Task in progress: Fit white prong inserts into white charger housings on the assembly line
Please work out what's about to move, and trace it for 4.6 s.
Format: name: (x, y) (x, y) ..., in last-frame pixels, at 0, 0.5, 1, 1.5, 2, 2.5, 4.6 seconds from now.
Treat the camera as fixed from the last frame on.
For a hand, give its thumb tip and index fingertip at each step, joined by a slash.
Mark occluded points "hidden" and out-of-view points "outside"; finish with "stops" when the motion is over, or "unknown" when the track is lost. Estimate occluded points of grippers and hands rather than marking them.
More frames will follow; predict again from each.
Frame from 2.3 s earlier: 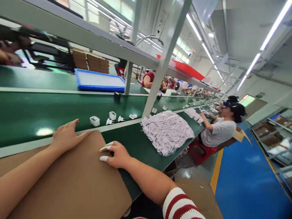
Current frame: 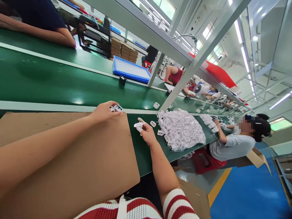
white charger housing: (113, 109) (93, 128) (96, 129) stops
white charger housing: (118, 108) (120, 129) (124, 135) (120, 135) (116, 136) (116, 136) (118, 139)
white prong insert: (138, 125) (134, 129) (125, 131) (117, 134) stops
left hand: (120, 112)/(117, 106) (123, 133)/(121, 125) (127, 140)/(129, 132) (127, 138)/(126, 138) (126, 138)/(122, 141) (127, 137)/(120, 141) unknown
right hand: (136, 128)/(136, 122) (134, 129)/(134, 124) (131, 130)/(132, 127) (130, 133)/(129, 129) (132, 134)/(127, 136) (133, 133)/(128, 136) (125, 143)/(122, 131)

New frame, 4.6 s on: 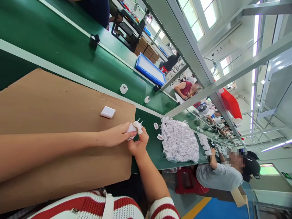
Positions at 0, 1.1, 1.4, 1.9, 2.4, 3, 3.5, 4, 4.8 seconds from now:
white charger housing: (133, 130) (96, 70) (88, 68) stops
white charger housing: (124, 89) (124, 89) (121, 83) (130, 131) (124, 128) (120, 128) (120, 128) (120, 128) (123, 127)
white prong insert: (138, 126) (99, 66) (90, 63) stops
white prong insert: (156, 126) (155, 123) (148, 124) (141, 131) (139, 125) (127, 127) stops
right hand: (129, 136)/(131, 124) (152, 125)/(156, 122) (150, 123)/(147, 122) (142, 127)/(145, 124) (140, 126)/(139, 124) (134, 129)/(128, 129) (136, 130)/(130, 130) (136, 130)/(130, 132) (133, 131)/(130, 132)

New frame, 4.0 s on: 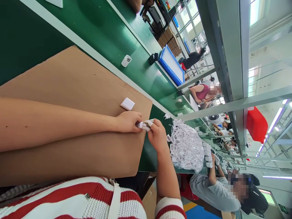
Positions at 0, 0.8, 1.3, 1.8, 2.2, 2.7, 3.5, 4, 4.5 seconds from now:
white charger housing: (140, 125) (143, 125) (147, 70) (139, 60) stops
white charger housing: (126, 61) (126, 61) (126, 61) (126, 61) (140, 79) (140, 123) (137, 123) (136, 122) (140, 123)
white prong insert: (144, 125) (146, 124) (148, 70) (142, 54) stops
white prong insert: (167, 116) (167, 116) (166, 117) (161, 119) (163, 121) (151, 123) (141, 124) (140, 122) (144, 123)
left hand: (143, 129)/(137, 129) (143, 130)/(138, 129) (142, 76)/(138, 73) (127, 32)/(110, 52) (148, 86)/(142, 74) (143, 129)/(145, 122) (139, 128)/(138, 127) (139, 127)/(135, 127) (141, 129)/(137, 127)
right hand: (151, 129)/(145, 129) (147, 128)/(145, 129) (163, 121)/(164, 119) (159, 120)/(161, 115) (162, 119)/(163, 118) (151, 122)/(152, 116) (144, 125)/(142, 119) (147, 125)/(140, 123) (145, 126)/(149, 118)

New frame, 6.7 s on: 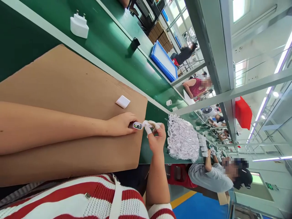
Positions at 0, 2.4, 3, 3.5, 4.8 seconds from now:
white charger housing: (137, 126) (116, 41) stops
white prong insert: (146, 124) (117, 36) stops
right hand: (146, 127)/(147, 122) (178, 127)/(177, 122) (174, 103)/(175, 100) (169, 102)/(172, 103) (165, 101)/(168, 101)

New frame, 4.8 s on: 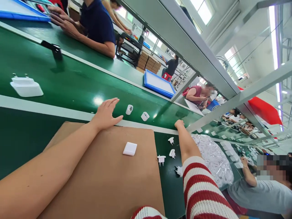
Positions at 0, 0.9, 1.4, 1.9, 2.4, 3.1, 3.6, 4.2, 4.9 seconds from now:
white charger housing: (130, 109) (114, 106) (138, 124) (158, 198) (148, 203) (164, 215) (129, 123) (76, 148) (76, 148)
white charger housing: (145, 116) (143, 137) (149, 155) (149, 155) (149, 155) (149, 155) (149, 155) (150, 161) (147, 167)
white prong insert: (179, 171) (179, 171) (171, 156) (165, 174) (151, 185) (159, 192) (130, 119) (74, 144) (74, 144)
white prong insert: (161, 159) (161, 159) (161, 159) (161, 159) (161, 159) (161, 159) (169, 161) (163, 170) (151, 165)
left hand: (122, 113)/(120, 100) (121, 109)/(113, 100) (139, 124)/(131, 114) (156, 193)/(152, 181) (153, 191)/(148, 187) (151, 175)/(150, 164) (133, 116)/(124, 106) (151, 167)/(152, 158) (152, 168)/(147, 167)
right hand: (171, 121)/(174, 120) (147, 141)/(145, 137) (173, 165)/(170, 156) (166, 177)/(166, 168) (156, 184)/(149, 180) (163, 167)/(165, 156) (168, 165)/(168, 156) (163, 169)/(162, 161) (161, 161)/(151, 157)

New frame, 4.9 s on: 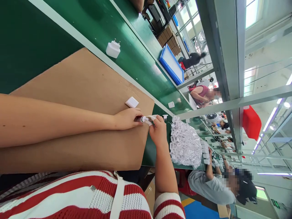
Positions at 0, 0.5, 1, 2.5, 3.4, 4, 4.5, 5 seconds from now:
white charger housing: (142, 119) (142, 119) (156, 112) (113, 40) stops
white charger housing: (171, 105) (171, 105) (171, 105) (148, 121) (142, 119) (142, 120) (147, 121) hidden
white prong insert: (146, 119) (145, 119) (160, 113) (114, 33) stops
white prong insert: (165, 117) (165, 117) (164, 115) (155, 117) (142, 118) (142, 118) (144, 117) hidden
left hand: (144, 123)/(140, 123) (145, 123)/(139, 123) (151, 113)/(149, 109) (146, 121)/(147, 118) (144, 123)/(138, 122) (144, 124)/(137, 123) (145, 122)/(145, 119) unknown
right hand: (152, 123)/(146, 117) (151, 122)/(145, 121) (164, 115)/(167, 111) (159, 119)/(159, 115) (149, 125)/(143, 116) (149, 124)/(144, 124) (154, 121)/(160, 114) (164, 123)/(164, 119)

